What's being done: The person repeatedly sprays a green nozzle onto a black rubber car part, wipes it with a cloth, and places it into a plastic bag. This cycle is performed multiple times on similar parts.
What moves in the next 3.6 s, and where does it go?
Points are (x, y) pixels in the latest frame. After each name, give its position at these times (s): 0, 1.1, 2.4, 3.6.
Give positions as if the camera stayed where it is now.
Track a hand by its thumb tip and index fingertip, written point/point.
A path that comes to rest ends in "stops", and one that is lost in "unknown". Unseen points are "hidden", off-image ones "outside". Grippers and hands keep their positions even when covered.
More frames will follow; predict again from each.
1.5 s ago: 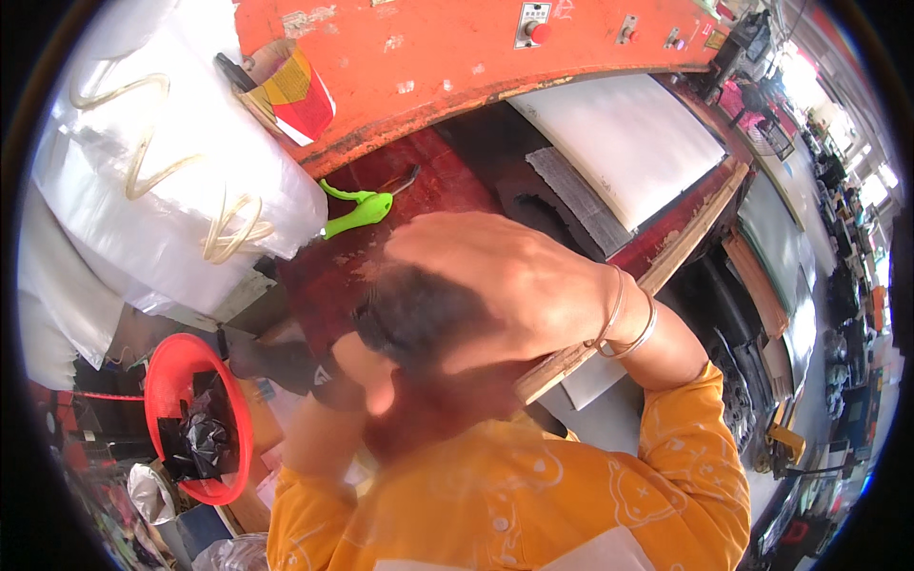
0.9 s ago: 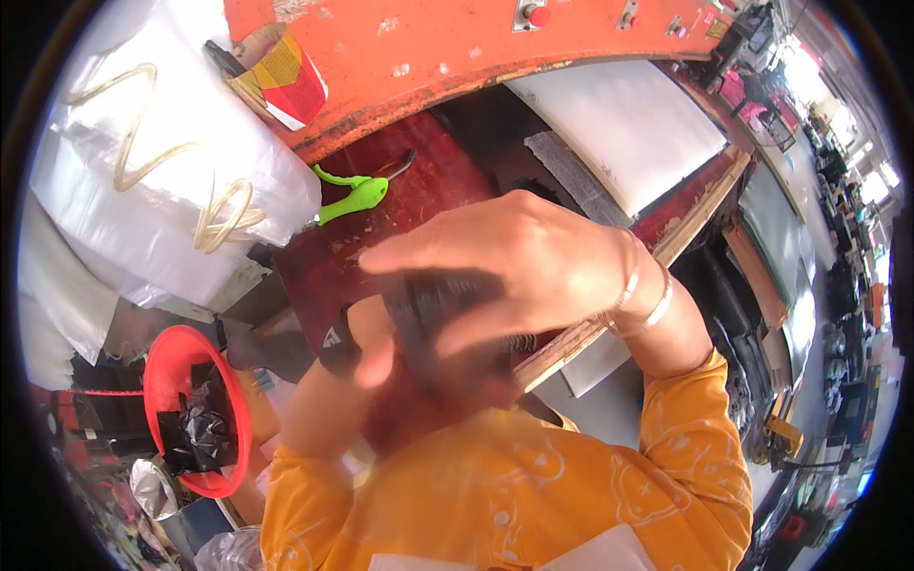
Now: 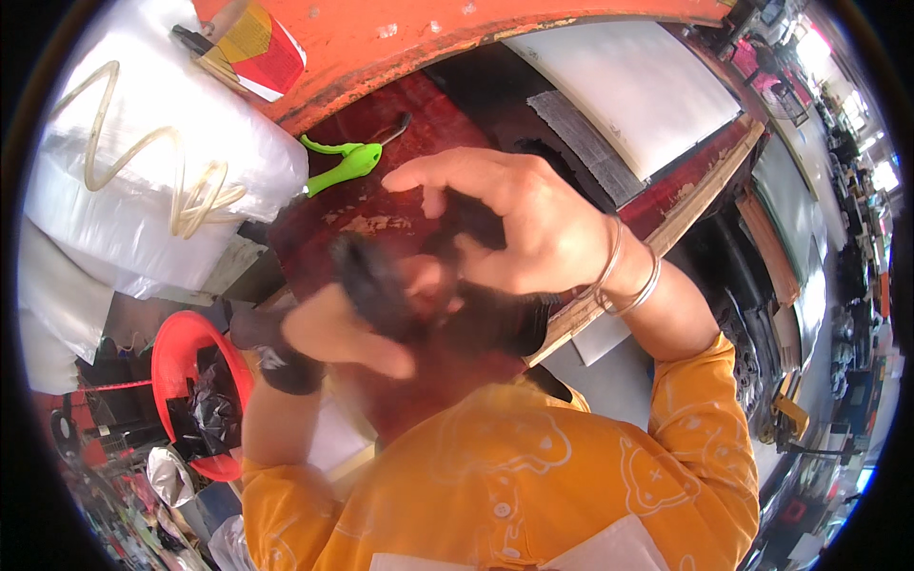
stack of black rubber parts: (374, 285) (337, 405) (436, 288) (443, 277)
green air spray gun with hose: (347, 164) (347, 164) (548, 226) (619, 227)
left hand: (410, 365)/(459, 278) (342, 339)/(332, 275) (390, 155)/(455, 167) (402, 150)/(450, 157)
right hand: (467, 236)/(397, 185) (338, 198)/(319, 157) (467, 203)/(469, 217) (540, 208)/(525, 197)

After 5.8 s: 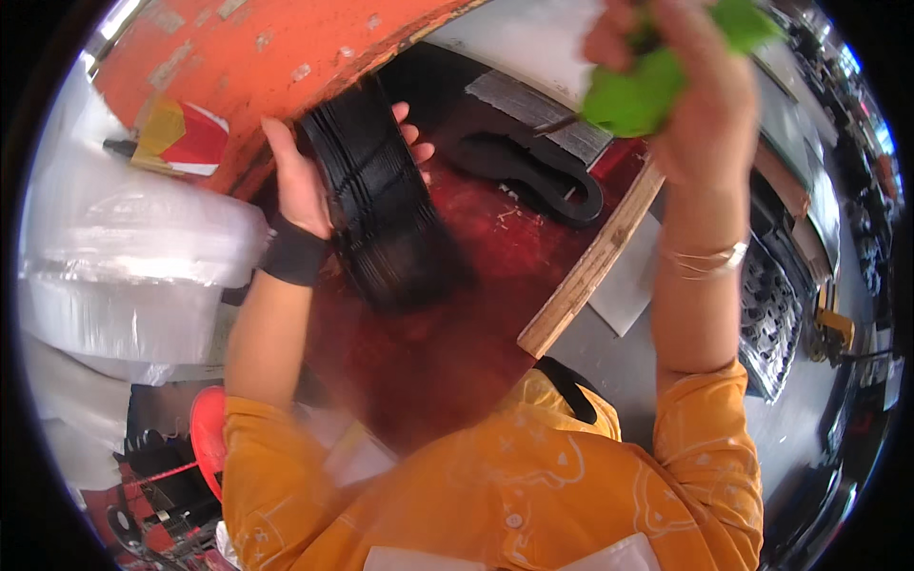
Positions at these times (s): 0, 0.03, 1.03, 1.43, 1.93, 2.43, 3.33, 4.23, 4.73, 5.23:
stack of black rubber parts: (383, 200) (367, 180) (419, 287) (415, 294) (422, 323) (429, 335) (427, 340) (429, 339) (428, 330) (433, 356)
green air spray gun with hose: (664, 79) (685, 77) (366, 221) (262, 180) (247, 220) (373, 205) (381, 200) (413, 202) (365, 189) (268, 297)
left hand: (261, 123)/(401, 108) (252, 126)/(404, 102) (503, 387)/(502, 324) (512, 399)/(514, 343) (516, 405)/(518, 362) (492, 440)/(491, 407) (474, 447)/(478, 421) (488, 441)/(483, 400) (495, 429)/(489, 396) (485, 419)/(494, 389)
right hand: (634, 14)/outside (675, 7)/outside (258, 249)/(276, 235) (224, 252)/(252, 239) (231, 292)/(258, 274) (322, 241)/(356, 232) (334, 216)/(359, 222) (380, 271)/(421, 270) (325, 212)/(359, 214) (272, 351)/(317, 338)

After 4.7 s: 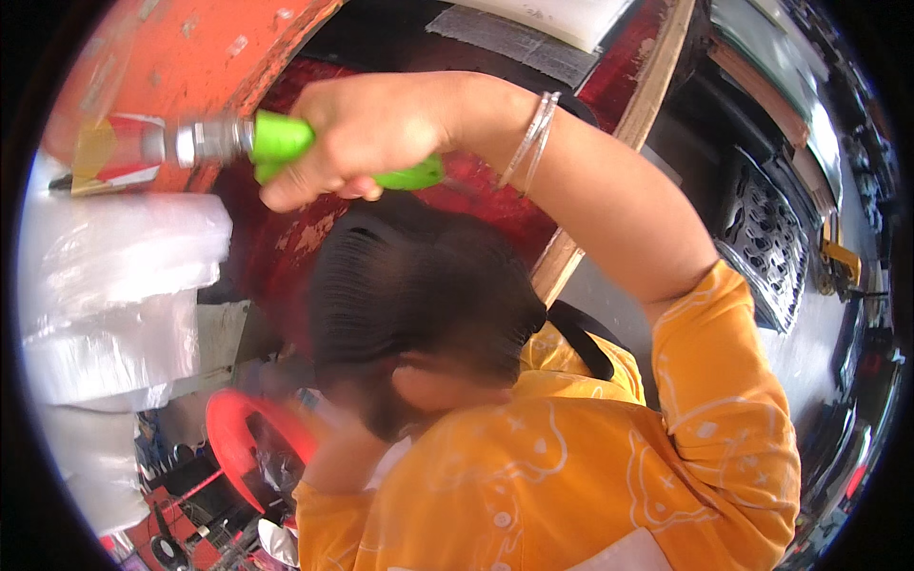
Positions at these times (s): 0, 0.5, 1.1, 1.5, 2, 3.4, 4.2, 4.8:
stack of black rubber parts: (421, 293) (432, 320) (421, 339) (405, 339) hidden hidden (405, 314) (408, 279)
green air spray gun with hose: (311, 147) (215, 298) (185, 325) (209, 223) (186, 226) (319, 295) (471, 145) (347, 74)
left hand: (508, 393)/(498, 356) (496, 382)/(503, 347) (494, 383)/(494, 342) (497, 364)/(497, 316) (487, 389)/(476, 342) (486, 392)/(453, 362) (464, 391)/(429, 350) (475, 388)/(439, 346)
right hand: (267, 184)/(311, 178) (229, 360)/(280, 332) (226, 394)/(268, 352) (231, 330)/(331, 313) (336, 450)/(385, 397) (326, 314)/(400, 300) (331, 137)/(396, 172) (307, 129)/(359, 123)

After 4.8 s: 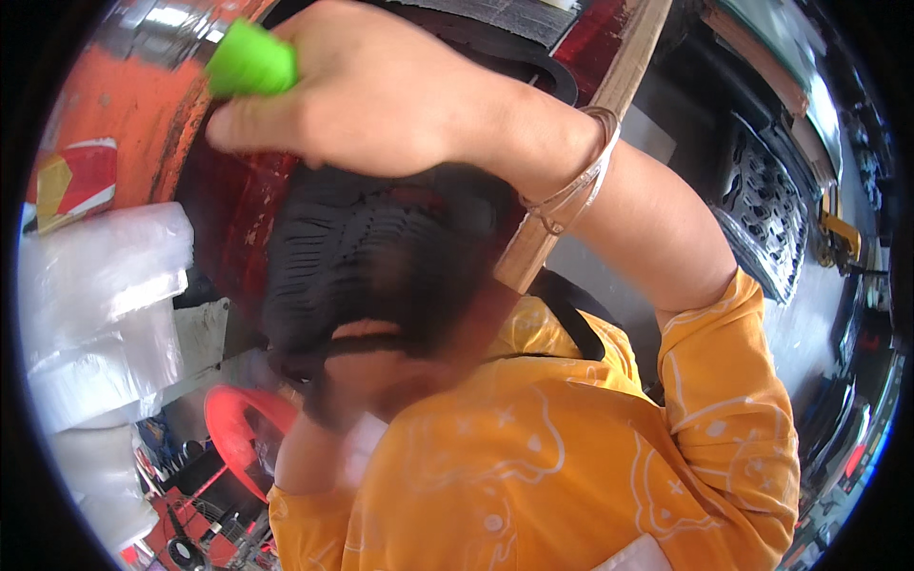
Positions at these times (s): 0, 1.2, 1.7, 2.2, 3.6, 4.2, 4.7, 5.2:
stack of black rubber parts: (378, 264) (384, 283) (221, 297) (399, 305) (215, 134) (237, 170) (257, 147) (269, 243)
green air spray gun with hose: (260, 64) outside hidden hidden hidden hidden hidden (296, 2)
left hand: (454, 377)/(416, 333) (459, 348)/(427, 296) (131, 339)/(209, 187) (219, 201)/(283, 126) (96, 213)/(181, 24) (138, 252)/(253, 40) (156, 226)/(272, 32) (187, 359)/(281, 103)
right hand: (217, 135)/(286, 113) (170, 103)/(252, 143) unknown

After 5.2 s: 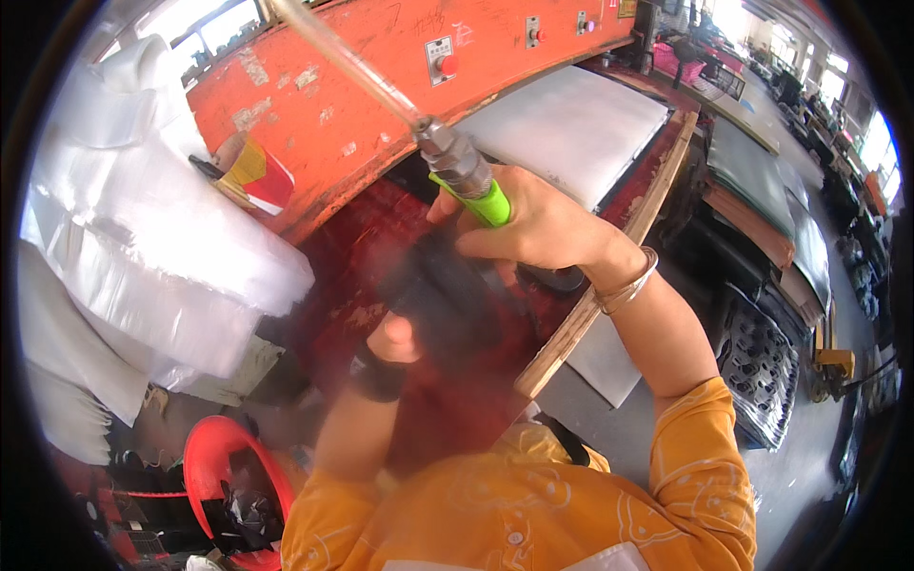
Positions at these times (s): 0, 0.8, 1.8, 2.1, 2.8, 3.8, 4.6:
stack of black rubber parts: (443, 297) (405, 292) (421, 270) (451, 320) (434, 340) (418, 347) (432, 372)
green air spray gun with hose: (488, 203) (476, 215) (612, 161) (577, 266) (523, 265) (342, 251) (387, 261)
left hand: (373, 327)/(455, 239) (338, 309)/(450, 232) (449, 367)/(480, 261) (483, 421)/(503, 344) (457, 445)/(461, 386) (500, 416)/(497, 386) (523, 422)/(490, 416)
right hand: (470, 253)/(462, 223) (467, 243)/(456, 202) (589, 118)/(563, 99) (538, 247)/(522, 252) (480, 276)/(487, 287) (295, 260)/(319, 260) (328, 265)/(361, 279)

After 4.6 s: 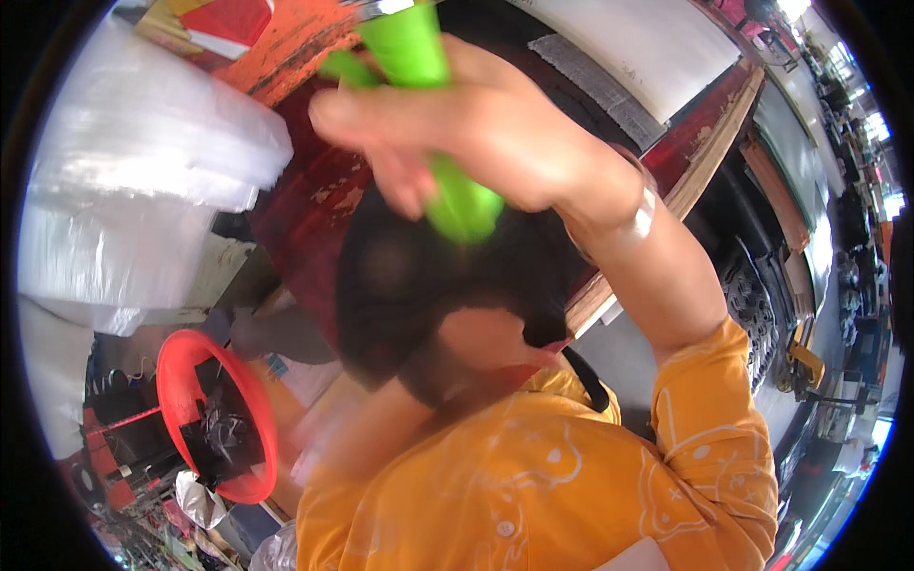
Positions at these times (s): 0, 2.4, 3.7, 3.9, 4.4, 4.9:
stack of black rubber parts: (443, 278) (424, 167) (537, 441) (539, 432) (544, 431) (551, 432)
green air spray gun with hose: (436, 128) hidden (575, 160) (503, 189) (407, 254) (378, 195)
left hand: (549, 358)/(507, 341) (258, 89)/(345, 15) outside/(594, 517) (410, 560)/(593, 507) (398, 551)/(596, 481) (379, 555)/(585, 474)

